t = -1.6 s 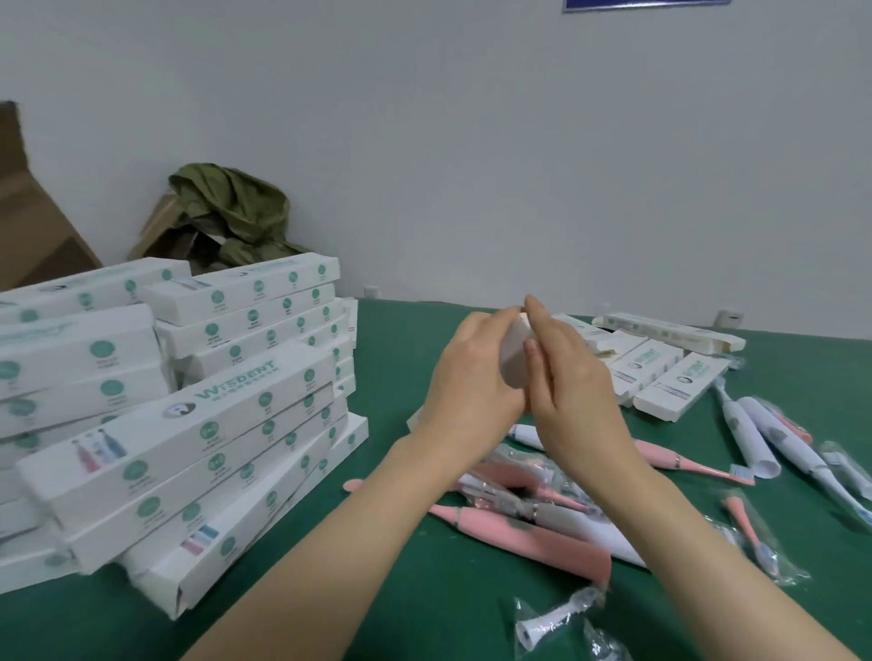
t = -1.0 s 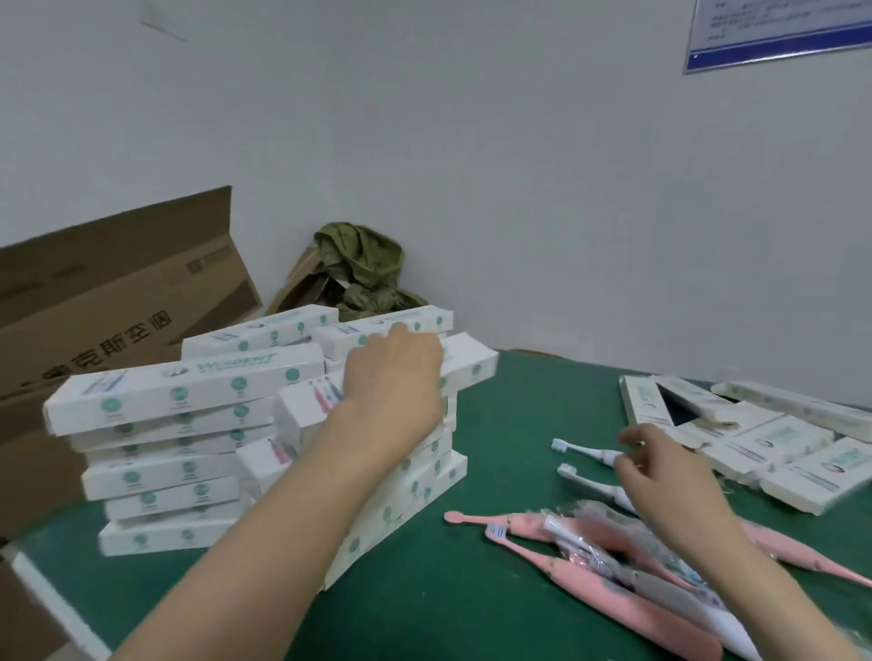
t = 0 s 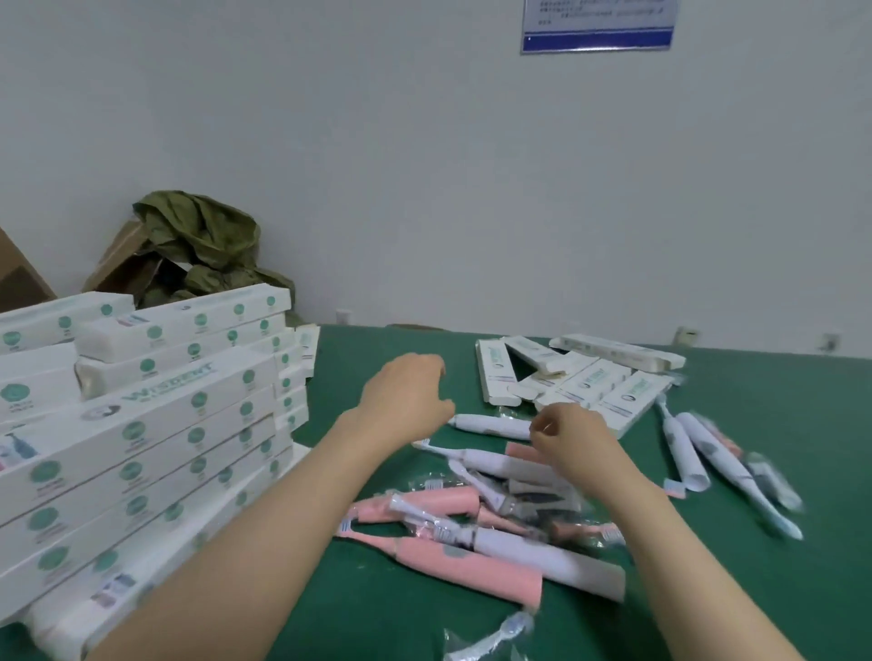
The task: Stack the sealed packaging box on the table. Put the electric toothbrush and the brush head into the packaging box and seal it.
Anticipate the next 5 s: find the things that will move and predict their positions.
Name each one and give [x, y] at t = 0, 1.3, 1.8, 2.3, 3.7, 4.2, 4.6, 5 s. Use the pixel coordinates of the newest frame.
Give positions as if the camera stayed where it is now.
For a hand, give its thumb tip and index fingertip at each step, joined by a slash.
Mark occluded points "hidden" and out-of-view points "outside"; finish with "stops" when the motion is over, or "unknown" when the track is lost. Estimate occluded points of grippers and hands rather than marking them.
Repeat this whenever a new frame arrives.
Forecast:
white Wisdent toothbrush box: [496, 371] [503, 397] [496, 341] [461, 357] [482, 384] [414, 364] [445, 380] [456, 384]
left hand: [445, 397]/[440, 372] [457, 396]/[505, 364] [537, 355]/[530, 282] [525, 378]/[505, 293] [483, 324]/[454, 277] [488, 381]/[512, 330] [515, 381]/[511, 338] [493, 317]/[497, 333]
right hand: [543, 430]/[530, 435] [506, 389]/[499, 398] [496, 352]/[475, 368] [532, 319]/[518, 276] [544, 342]/[548, 337] [526, 340]/[519, 344] [531, 330]/[521, 328] [520, 333]/[518, 328]

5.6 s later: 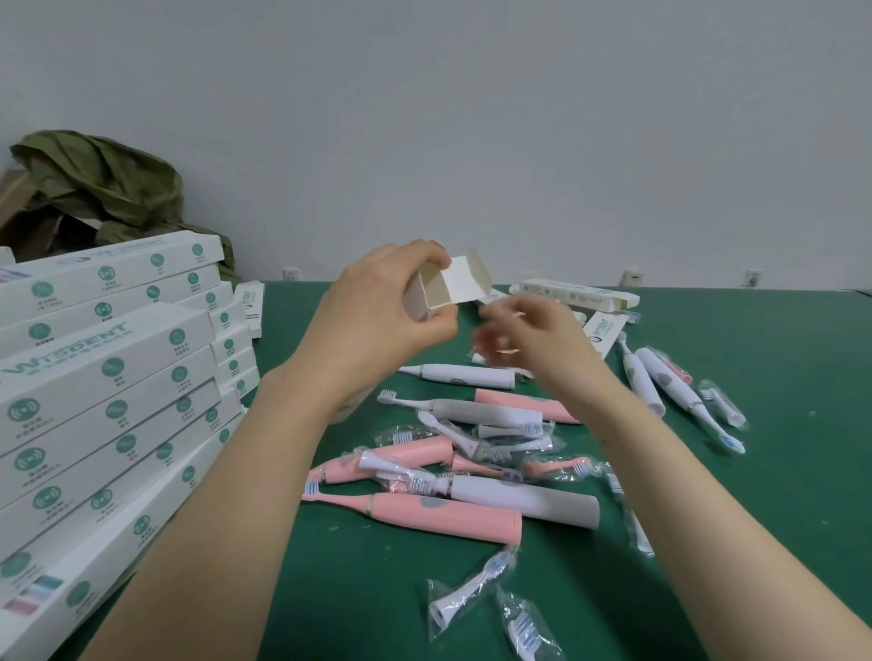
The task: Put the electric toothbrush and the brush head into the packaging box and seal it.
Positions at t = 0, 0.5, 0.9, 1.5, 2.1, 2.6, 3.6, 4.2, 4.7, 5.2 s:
white Wisdent toothbrush box: [381, 343] [362, 363] [364, 369] [376, 378] [376, 365] [382, 368] [398, 372] [401, 379] stops
white electric toothbrush: [471, 412] [482, 378] [557, 227] [489, 287] hidden hidden hidden hidden hidden hidden
wrapped white brush head: [450, 432] [450, 432] [450, 432] [450, 432] [450, 432] [551, 237] [473, 289] hidden hidden hidden
wrapped white brush head: [511, 431] [511, 431] [511, 431] [511, 431] [511, 431] [511, 431] [511, 431] [509, 425] [507, 413] [547, 416]
left hand: [454, 305]/[454, 263] [430, 299]/[420, 269] [427, 323]/[416, 293] [458, 337]/[445, 295] [451, 299]/[427, 257] [457, 306]/[445, 267] [490, 344]/[476, 292] [489, 354]/[471, 287] stops
right hand: [488, 310]/[478, 322] [513, 370]/[517, 370] [619, 213]/[653, 207] [522, 249]/[545, 228] [448, 407]/[462, 390] [534, 248]/[528, 248] [495, 268]/[508, 253] [538, 434]/[518, 415] [520, 430]/[517, 416] [563, 418]/[546, 390]

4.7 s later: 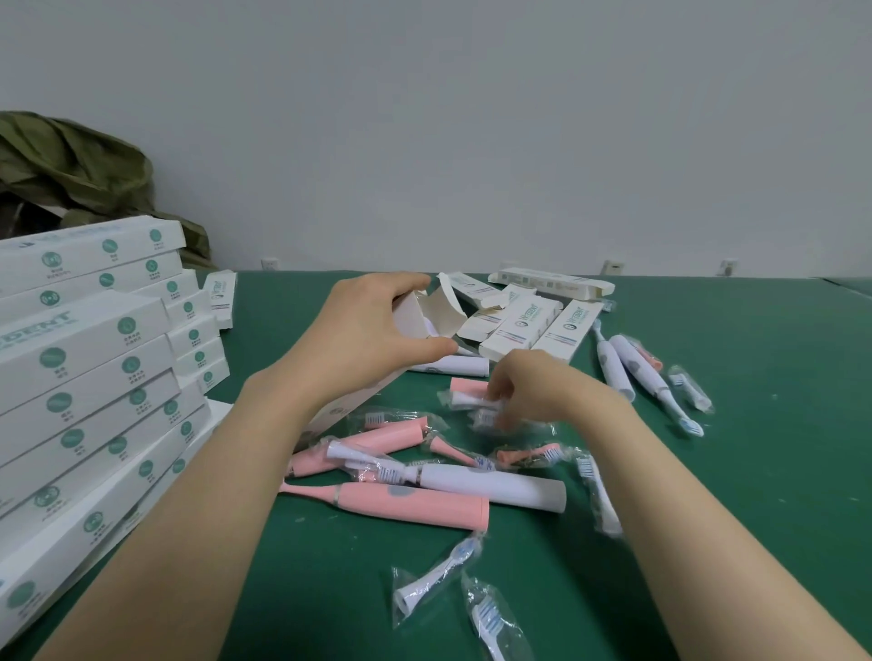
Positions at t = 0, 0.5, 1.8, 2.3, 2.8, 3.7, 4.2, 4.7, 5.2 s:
white Wisdent toothbrush box: [368, 365] [367, 366] [351, 372] [362, 365] [394, 342] [402, 333] [399, 326] [333, 335] [293, 361]
wrapped white brush head: [477, 401] [516, 403] [423, 296] hidden hidden hidden hidden hidden hidden
left hand: [458, 340]/[439, 275] [453, 338]/[434, 277] [436, 343]/[453, 296] [460, 339]/[454, 280] [486, 340]/[456, 268] [454, 348]/[426, 298] [454, 327]/[435, 284] [366, 344]/[357, 326] [324, 351]/[313, 343]
right hand: [491, 417]/[489, 403] [534, 405]/[518, 377] [417, 298]/[404, 285] [446, 289]/[429, 274] [477, 281]/[467, 302] [463, 283]/[441, 250] [454, 279]/[453, 237] [531, 339]/[516, 343] [492, 373]/[481, 364]

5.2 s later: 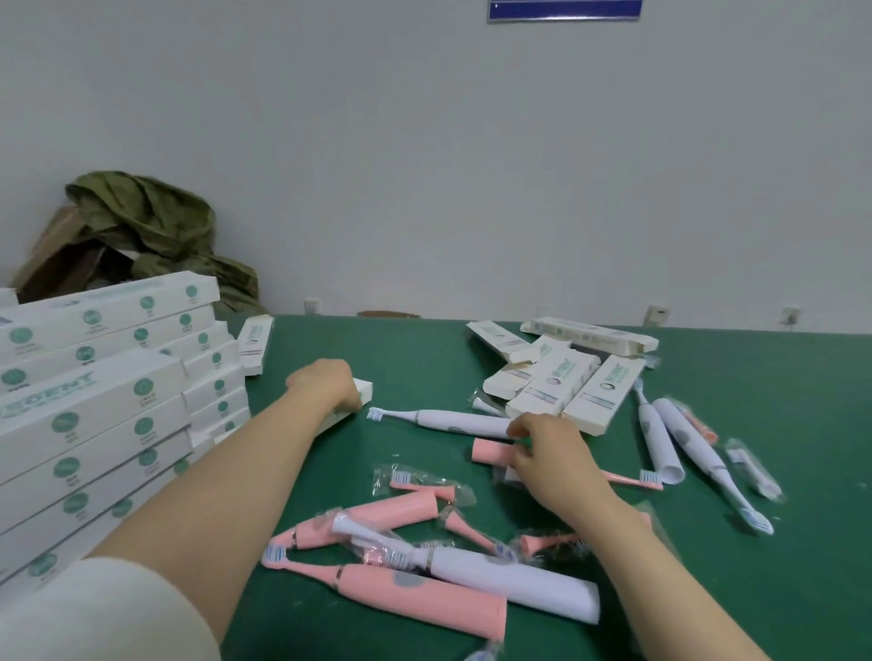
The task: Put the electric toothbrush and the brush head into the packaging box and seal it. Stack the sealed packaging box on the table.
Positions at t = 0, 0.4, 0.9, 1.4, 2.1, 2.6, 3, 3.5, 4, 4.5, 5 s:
white Wisdent toothbrush box: [313, 416] [320, 409] [297, 425] stops
white Wisdent toothbrush box: [553, 382] [553, 382] [561, 379] [531, 390] hidden hidden [361, 328] [310, 352] [358, 326] [368, 397] [313, 452]
left hand: [347, 403]/[336, 395] [367, 392]/[345, 384] [564, 414]/[532, 397] [508, 369]/[498, 355] [483, 271]/[459, 223] [493, 323]/[479, 294] [515, 335]/[479, 271] [487, 323]/[462, 274] [365, 257]/[336, 244] [492, 389]/[484, 291] [477, 319]/[482, 341]
right hand: [520, 439]/[508, 427] [521, 442]/[507, 441] [617, 426]/[594, 426] [573, 415]/[576, 380] [452, 364]/[430, 304] [474, 263]/[436, 247] [505, 259]/[473, 229] [454, 290]/[459, 238] [505, 342]/[489, 363] [504, 303]/[492, 315] [512, 317]/[500, 304]

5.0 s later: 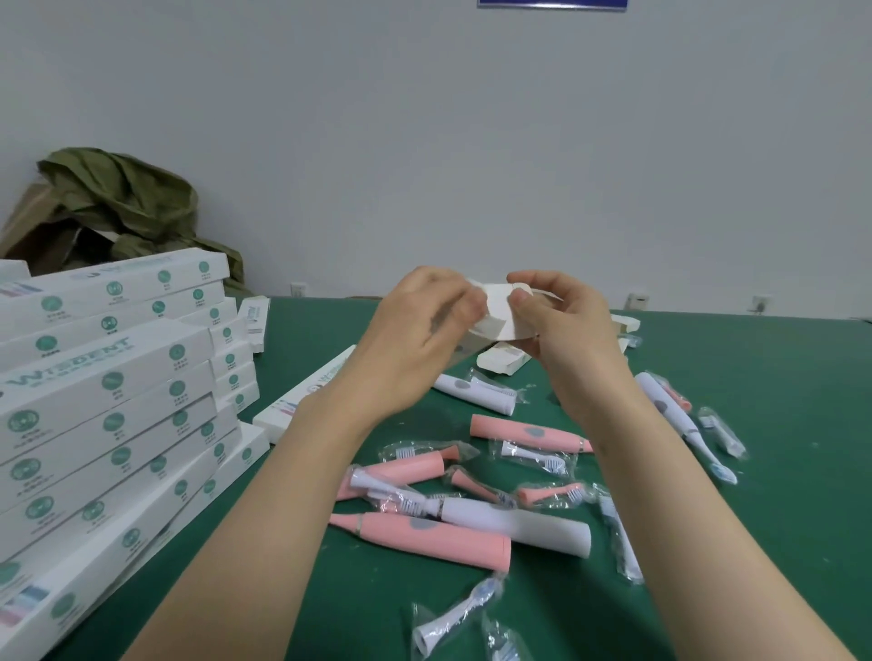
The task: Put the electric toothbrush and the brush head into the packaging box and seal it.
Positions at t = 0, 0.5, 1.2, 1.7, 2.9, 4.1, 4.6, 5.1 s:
white Wisdent toothbrush box: [429, 348] [418, 355] [394, 355] [387, 384] [391, 396] [408, 403] [403, 404] [403, 414]
white electric toothbrush: [489, 519] [489, 519] [488, 514] [617, 324] hidden hidden hidden hidden
wrapped white brush head: [387, 489] [387, 489] [387, 489] [387, 489] [387, 489] [487, 324] hidden hidden
left hand: [488, 290]/[490, 312] [490, 360]/[484, 300] [458, 326]/[454, 282] [454, 350]/[462, 313] [462, 338]/[463, 299] [497, 375]/[489, 321] [484, 383]/[485, 327] [477, 397]/[479, 333]
right hand: [514, 292]/[504, 280] [506, 300]/[495, 291] [536, 537]/[519, 505] [673, 254]/[687, 240] [470, 433]/[451, 429] [499, 317]/[504, 317] [503, 363]/[474, 331] outside/[522, 641]

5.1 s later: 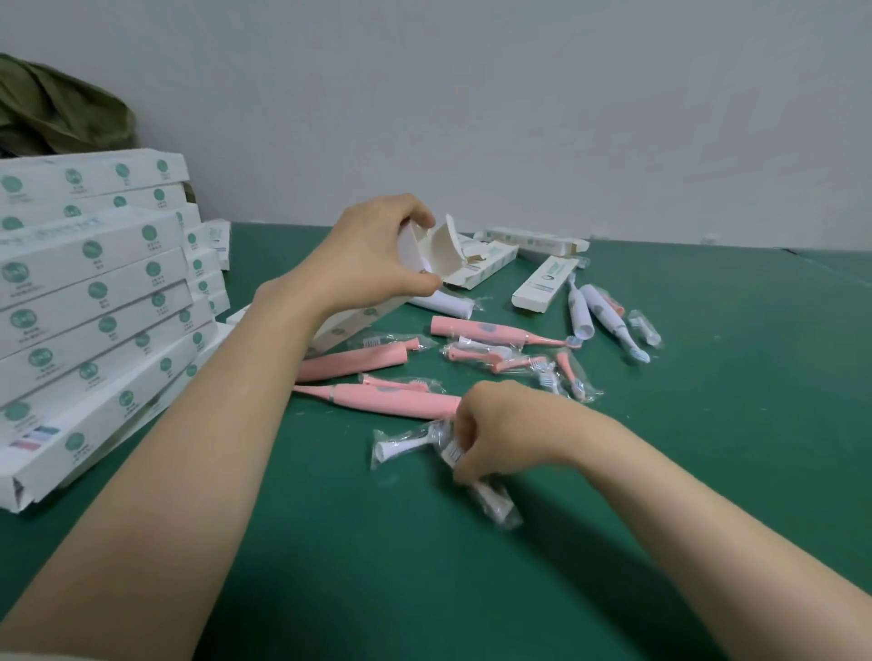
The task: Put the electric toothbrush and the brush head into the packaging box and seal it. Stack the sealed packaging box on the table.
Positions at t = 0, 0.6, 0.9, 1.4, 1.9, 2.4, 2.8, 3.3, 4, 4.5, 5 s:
white Wisdent toothbrush box: [368, 293] [366, 254] [365, 247] [367, 247] [370, 249] [381, 233] [408, 216] [403, 238] [359, 206] [288, 276] [268, 276]
wrapped white brush head: [480, 480] [479, 184] [443, 186] [415, 185] hidden hidden hidden hidden hidden hidden hidden
left hand: [433, 276]/[435, 221] [444, 245]/[435, 193] [444, 244]/[438, 185] [442, 235]/[438, 180] [442, 245]/[433, 172] [438, 220]/[419, 166] [456, 233]/[435, 186] [447, 279]/[447, 217] [397, 223]/[387, 194] [319, 287]/[299, 268] [371, 280]/[374, 266]
right hand: [452, 479]/[467, 459] [491, 183]/[494, 165] [452, 183]/[437, 162] [425, 199]/[417, 186] [429, 214]/[404, 215] [467, 187]/[439, 207] [447, 192]/[428, 176] [461, 199]/[454, 175] [487, 275]/[482, 272] [497, 321]/[497, 333] [535, 292]/[539, 274]

